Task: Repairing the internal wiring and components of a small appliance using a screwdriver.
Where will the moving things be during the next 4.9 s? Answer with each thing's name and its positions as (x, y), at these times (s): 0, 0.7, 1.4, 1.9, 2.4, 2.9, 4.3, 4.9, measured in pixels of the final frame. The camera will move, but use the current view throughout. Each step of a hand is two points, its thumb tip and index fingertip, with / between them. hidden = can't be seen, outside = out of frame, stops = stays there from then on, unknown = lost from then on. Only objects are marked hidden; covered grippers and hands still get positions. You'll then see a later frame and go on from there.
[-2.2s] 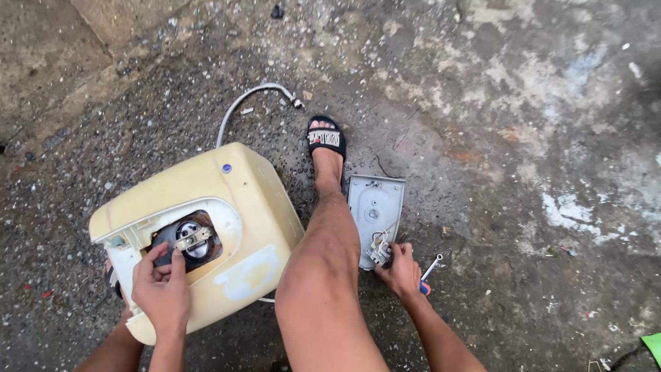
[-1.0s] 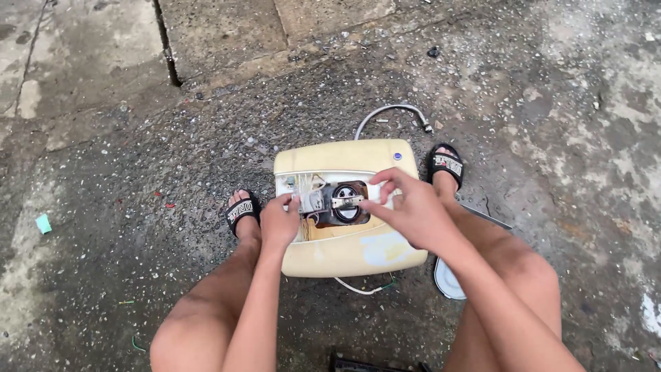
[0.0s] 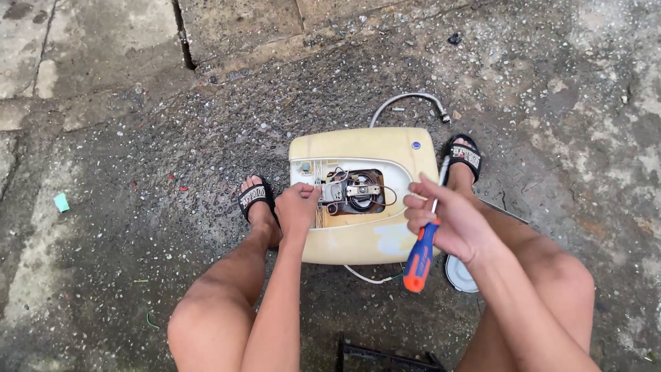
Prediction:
blue and orange screwdriver: (432, 221) (406, 279) (395, 198) (384, 205) (393, 168) (387, 161) (387, 170) (387, 174)
left hand: (318, 190)/(314, 192) (318, 188)/(313, 194) (316, 189)/(314, 189) (317, 189)/(316, 191) (316, 187)/(310, 183) (351, 185)/(352, 184) (343, 186)/(356, 173) (340, 194)/(353, 181)
right hand: (424, 172)/(411, 184) (396, 262)/(390, 266) (382, 207)/(384, 196) (380, 208)/(380, 201) (386, 171)/(388, 173) (370, 171)/(367, 164) (376, 174)/(373, 173) (375, 175)/(374, 176)

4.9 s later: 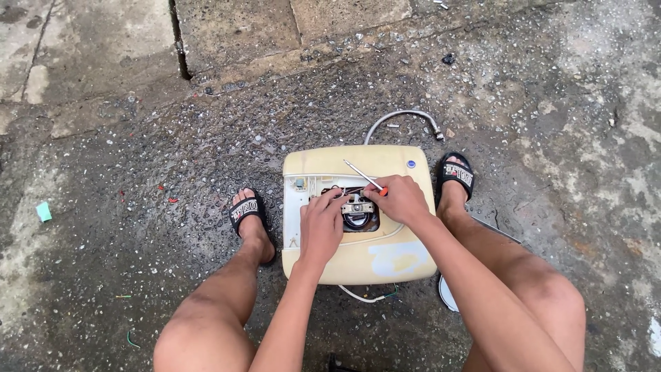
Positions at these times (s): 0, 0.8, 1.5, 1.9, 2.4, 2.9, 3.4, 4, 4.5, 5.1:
blue and orange screwdriver: (383, 191) (386, 186) (385, 188) (386, 187) (385, 187) (383, 191) (383, 196) (409, 193) (417, 181) (579, 268)
left hand: (337, 211)/(350, 198) (319, 215)/(313, 204) (321, 214)/(315, 206) (322, 215)/(315, 206) (321, 214)/(315, 207) (321, 213)/(315, 207) (318, 214)/(315, 210) (319, 211)/(316, 210) (318, 211)/(315, 209) (307, 213)/(303, 210)
right hand: (371, 193)/(370, 193) (375, 191)/(371, 184) (378, 191)/(372, 189) (376, 191)/(372, 188) (376, 193)/(372, 191) (377, 194)/(370, 192) (383, 201)/(375, 201) (405, 204)/(407, 192) (416, 193)/(409, 178) (565, 254)/(562, 253)

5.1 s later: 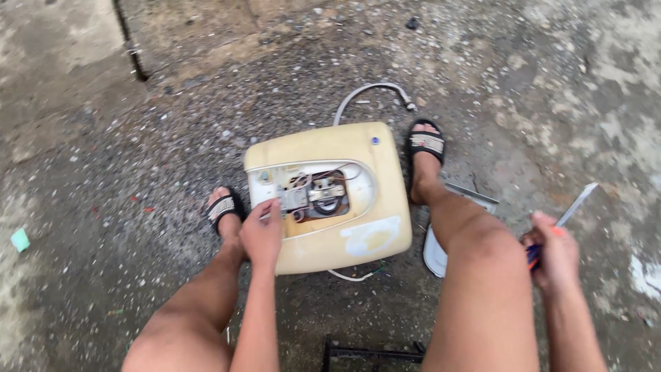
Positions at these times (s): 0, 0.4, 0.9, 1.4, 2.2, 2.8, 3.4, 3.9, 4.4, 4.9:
blue and orange screwdriver: (555, 230) (480, 237) (471, 215) (467, 212) (429, 166) (364, 191) (334, 187) (325, 201) (333, 208) (334, 206)
small metal screw: hidden hidden hidden hidden hidden hidden hidden (261, 171) (263, 194) (259, 198)
left hand: (276, 207)/(273, 204) (252, 215)/(253, 216) (337, 180)/(325, 168) (218, 237)/(217, 241) (262, 211)/(257, 210) (263, 211)/(253, 203) (285, 181)/(289, 173) (252, 173)/(263, 160) (256, 193)/(267, 188) (253, 197)/(257, 190)
right hand: (540, 218)/(537, 217) (470, 231)/(470, 229) (459, 209)/(463, 209) (462, 209)/(464, 216) (415, 172)/(413, 166) (360, 200)/(365, 196) (320, 209)/(321, 184) (334, 213)/(311, 190) (342, 221)/(320, 201) (345, 211)/(327, 197)

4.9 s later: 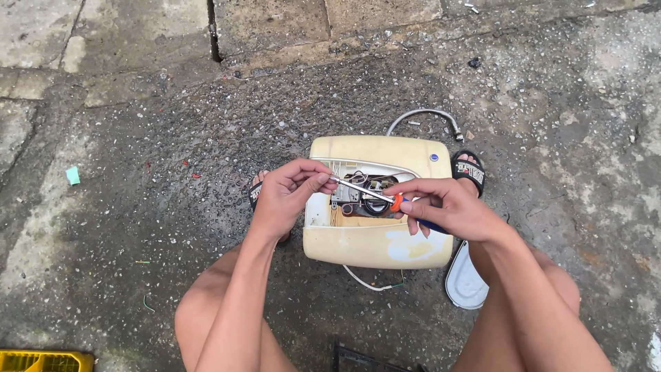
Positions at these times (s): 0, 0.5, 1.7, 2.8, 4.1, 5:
blue and orange screwdriver: (396, 202) (393, 191) (334, 151) hidden (330, 148) hidden
left hand: (327, 176)/(331, 171) (323, 186)/(324, 178) (333, 181)/(333, 184) (344, 156)/(334, 138) (347, 165)/(334, 132) (341, 165)/(333, 131)
right hand: (406, 207)/(390, 192) (425, 196)/(424, 180) (327, 155)/(329, 137) (322, 141)/(340, 132) (342, 145)/(352, 141) (336, 159)/(352, 140)

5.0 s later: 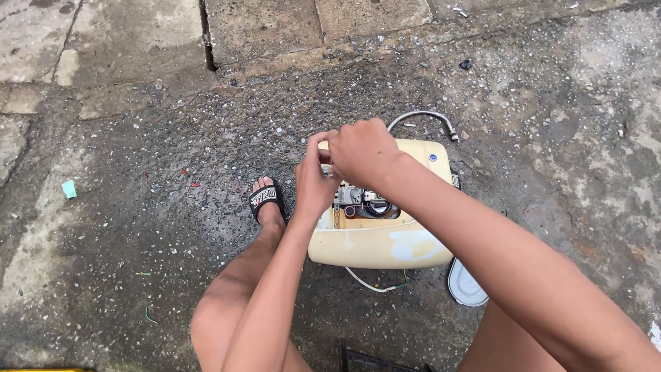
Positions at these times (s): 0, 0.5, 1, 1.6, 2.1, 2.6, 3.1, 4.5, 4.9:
blue and orange screwdriver: hidden hidden hidden (323, 159) hidden hidden hidden (442, 195) (407, 163)
left hand: (340, 171)/(331, 139) (341, 171)/(329, 137) (342, 172)/(331, 135) (338, 172)/(327, 138) (340, 172)/(329, 138) (334, 181)/(331, 149) (333, 193)/(331, 190) (335, 181)/(330, 174) (367, 161)/(371, 161)
right hand: (335, 165)/(350, 146) (339, 162)/(343, 145) (335, 159)/(343, 145) (340, 151)/(343, 148) (335, 152)/(342, 144) (337, 152)/(343, 147) (324, 154)/(341, 150) (410, 198)/(401, 179) (379, 169)/(392, 161)

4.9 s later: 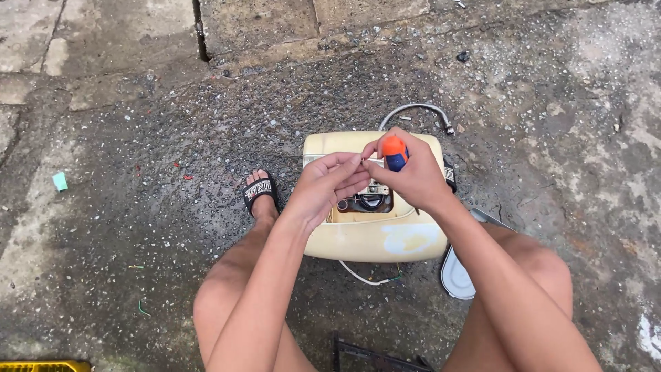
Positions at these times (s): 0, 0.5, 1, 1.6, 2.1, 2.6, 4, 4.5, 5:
blue and orange screwdriver: (397, 161) (403, 146) (393, 133) (389, 132) (386, 137) (380, 139) (319, 187) (318, 180) hidden
small metal screw: (362, 158) (331, 158) (326, 152) (321, 149) (320, 146) (324, 159) hidden hidden hidden
left hand: (357, 159)/(362, 159) (325, 157)/(328, 156) (320, 154)/(325, 151) (313, 149)/(317, 146) (315, 149)/(317, 144) (322, 163)/(319, 157) (320, 206)/(325, 205) (327, 193)/(321, 171) (332, 196)/(320, 164)
right hand: (369, 166)/(382, 159) (432, 108)/(429, 113) (435, 102)/(429, 108) (428, 109)/(423, 116) (425, 109)/(411, 128) (410, 116)/(420, 110) (314, 194)/(316, 179) (318, 180)/(337, 180) (336, 180)/(340, 171)

